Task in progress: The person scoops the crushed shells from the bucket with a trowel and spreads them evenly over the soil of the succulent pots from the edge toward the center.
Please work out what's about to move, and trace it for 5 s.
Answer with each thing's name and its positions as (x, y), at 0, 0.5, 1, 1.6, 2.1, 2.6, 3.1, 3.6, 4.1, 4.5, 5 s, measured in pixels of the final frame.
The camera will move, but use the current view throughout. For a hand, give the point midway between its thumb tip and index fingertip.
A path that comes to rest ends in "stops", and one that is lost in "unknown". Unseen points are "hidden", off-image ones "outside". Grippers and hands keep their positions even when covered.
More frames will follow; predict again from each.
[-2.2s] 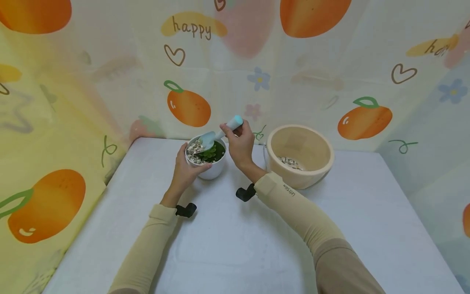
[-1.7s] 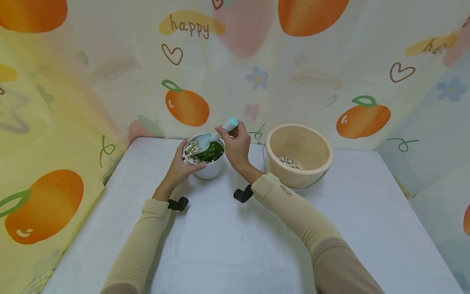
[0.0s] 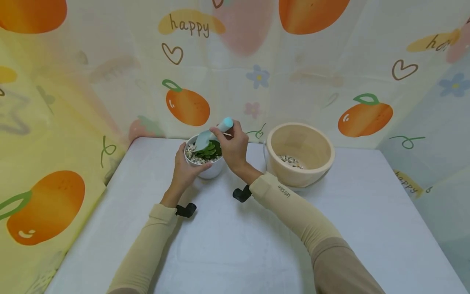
light blue trowel: (213, 134) (214, 133) (214, 129) (222, 129) (228, 129) (237, 128) (243, 127) (253, 124) (267, 122) (282, 120) (303, 119)
left hand: (195, 152) (194, 152) (194, 151) (195, 151) (194, 151) (194, 151) (194, 151) (196, 147) (202, 139) (212, 137) (228, 138)
right hand: (212, 126) (214, 125) (212, 121) (223, 119) (235, 117) (245, 115) (251, 114) (265, 110) (282, 107) (299, 107) (320, 105)

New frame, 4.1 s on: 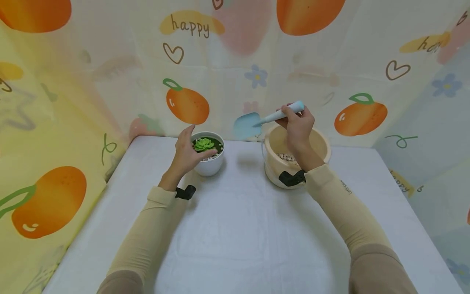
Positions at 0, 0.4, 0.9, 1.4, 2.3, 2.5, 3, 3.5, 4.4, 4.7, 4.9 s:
light blue trowel: (265, 120) (279, 119) (300, 118) (311, 121) (308, 135) (307, 137) (307, 145) (290, 141) (290, 146) stops
left hand: (202, 137) (211, 135) (228, 136) (242, 140) (260, 146) (263, 148) (268, 149) stops
right hand: (280, 106) (296, 106) (316, 104) (326, 107) (313, 118) (310, 122) (302, 133) (286, 131) (285, 138) stops

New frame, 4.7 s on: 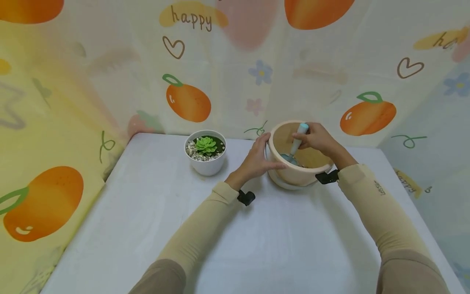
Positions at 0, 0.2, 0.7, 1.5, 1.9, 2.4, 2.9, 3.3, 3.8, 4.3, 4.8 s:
light blue trowel: (295, 146) (295, 146) (295, 146) (299, 144) (304, 141) (312, 138) (317, 137) (316, 137) (316, 137) (312, 134) (301, 133)
right hand: (290, 137) (290, 137) (289, 135) (300, 132) (312, 126) (326, 124) (333, 122) (334, 122) (334, 123) (332, 120) (321, 120)

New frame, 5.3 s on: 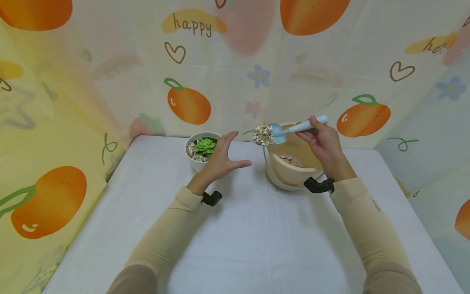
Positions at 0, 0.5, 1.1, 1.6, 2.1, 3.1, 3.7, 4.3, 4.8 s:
light blue trowel: (286, 131) (273, 128) (256, 127) (244, 130) (232, 133) (222, 136) stops
left hand: (240, 147) (228, 143) (213, 140) (201, 141) (193, 146) (194, 149) stops
right hand: (305, 118) (291, 115) (273, 114) (259, 116) (247, 120) (236, 124) stops

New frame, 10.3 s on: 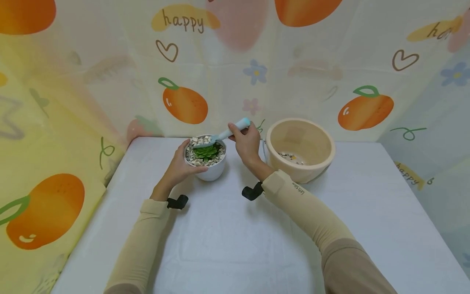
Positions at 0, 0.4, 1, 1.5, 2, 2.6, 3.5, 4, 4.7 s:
right hand: (227, 125) (229, 124) (228, 126) (228, 127) (226, 127) (221, 131) (219, 133) (219, 132) (220, 128)

